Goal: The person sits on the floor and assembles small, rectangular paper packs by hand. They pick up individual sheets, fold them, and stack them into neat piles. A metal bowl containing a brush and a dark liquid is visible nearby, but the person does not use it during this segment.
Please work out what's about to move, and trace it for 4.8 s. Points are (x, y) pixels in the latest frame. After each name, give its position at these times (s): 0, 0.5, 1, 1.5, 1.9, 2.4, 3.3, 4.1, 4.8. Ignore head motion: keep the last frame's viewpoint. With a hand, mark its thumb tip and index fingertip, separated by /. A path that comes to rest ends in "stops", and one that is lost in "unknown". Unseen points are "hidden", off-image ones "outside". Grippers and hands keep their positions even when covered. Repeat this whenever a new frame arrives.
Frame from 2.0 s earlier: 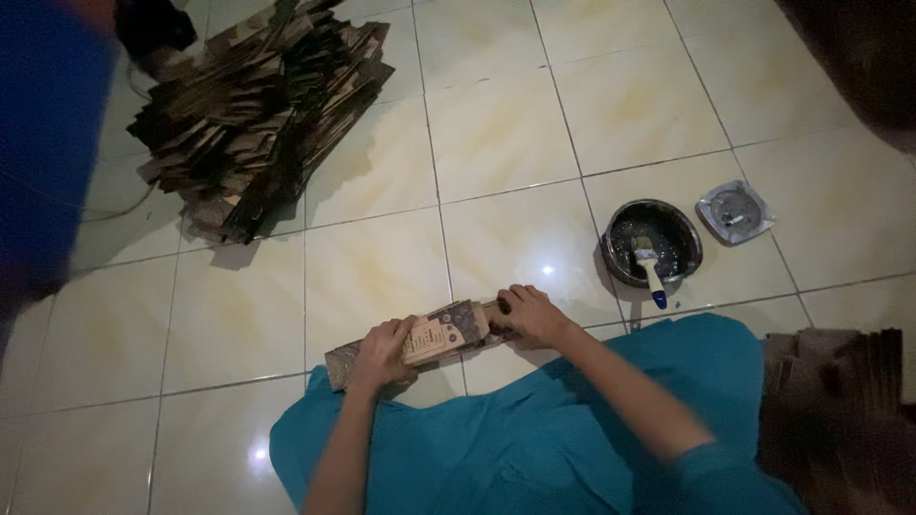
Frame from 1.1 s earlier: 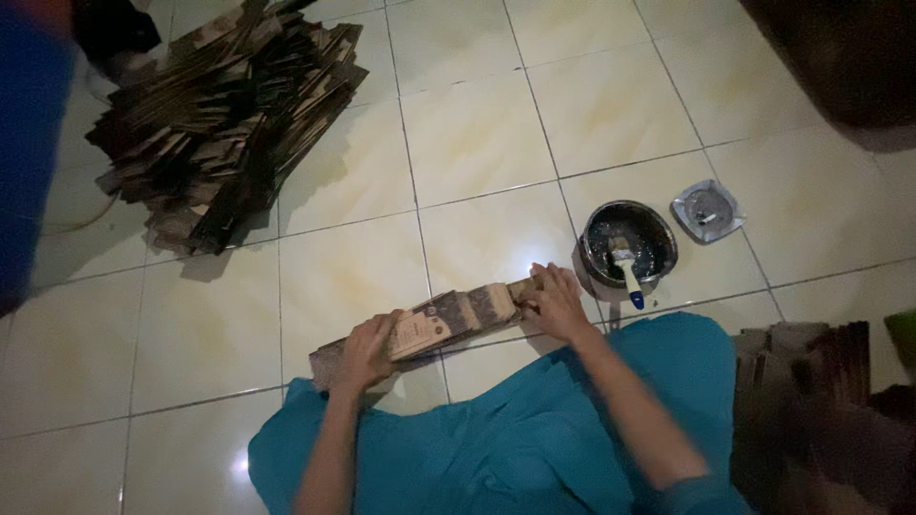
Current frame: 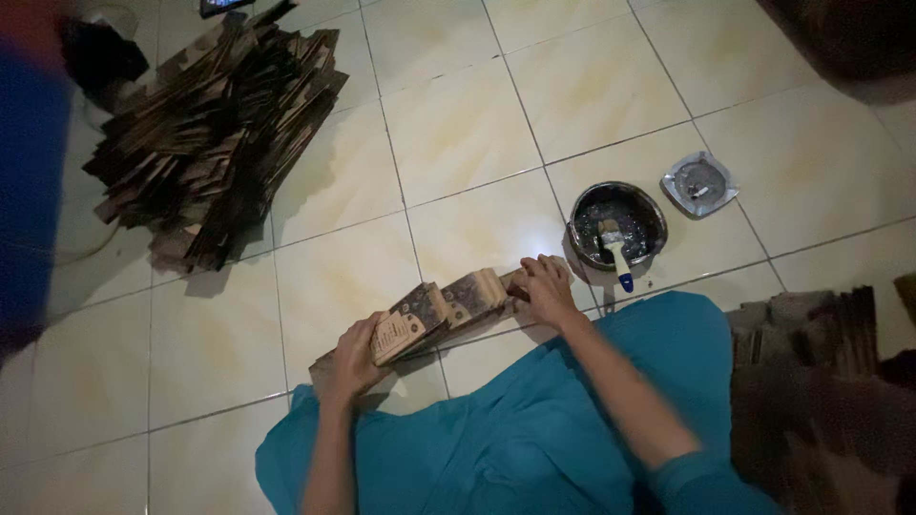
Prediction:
left hand: (395, 368)/(383, 312) (386, 380)/(373, 319) (391, 379)/(380, 318) (389, 367)/(377, 312) (377, 373)/(368, 318) (371, 375)/(349, 319) (381, 367)/(363, 313) (392, 366)/(381, 309) (380, 375)/(368, 320)

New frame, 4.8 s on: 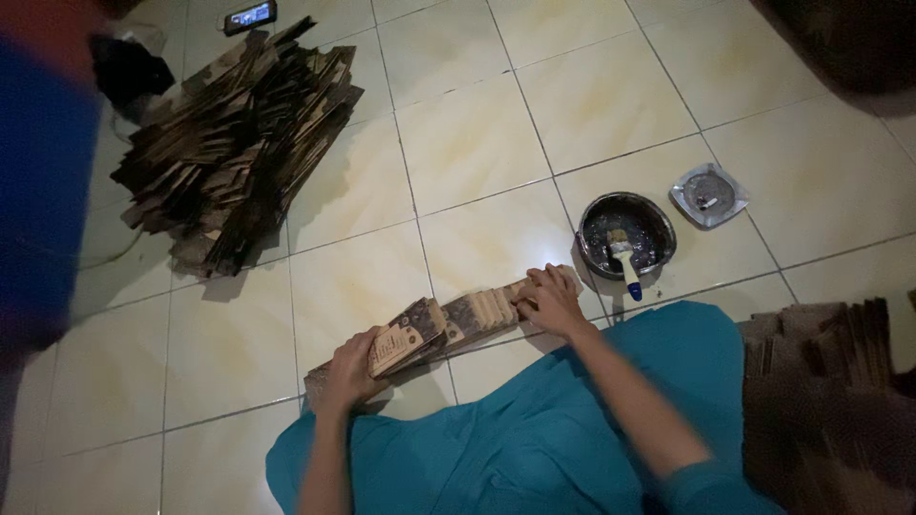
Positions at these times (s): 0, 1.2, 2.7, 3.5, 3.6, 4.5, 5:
left hand: (389, 380)/(377, 326) (398, 380)/(386, 325) (398, 372)/(391, 318) (394, 381)/(384, 325) (395, 381)/(386, 325) (378, 380)/(363, 329) (372, 382)/(357, 330)
right hand: (521, 308)/(517, 302) (515, 317)/(506, 299) (500, 324)/(486, 313) (498, 328)/(487, 303) (499, 328)/(482, 306) (487, 327)/(477, 318) (488, 328)/(475, 315)

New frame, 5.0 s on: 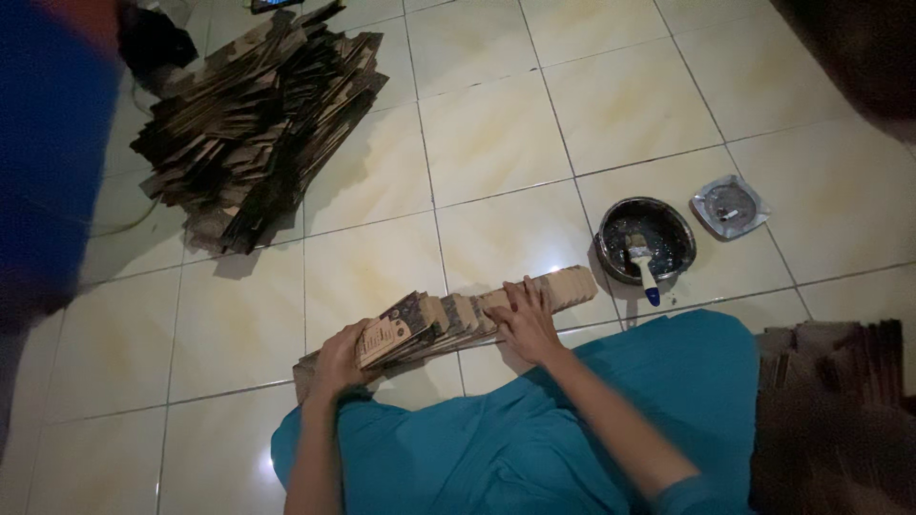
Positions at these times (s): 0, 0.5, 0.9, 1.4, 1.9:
right hand: (501, 324)/(489, 310) (495, 325)/(490, 310) (496, 327)/(490, 308) (492, 333)/(475, 316) (483, 328)/(478, 316)

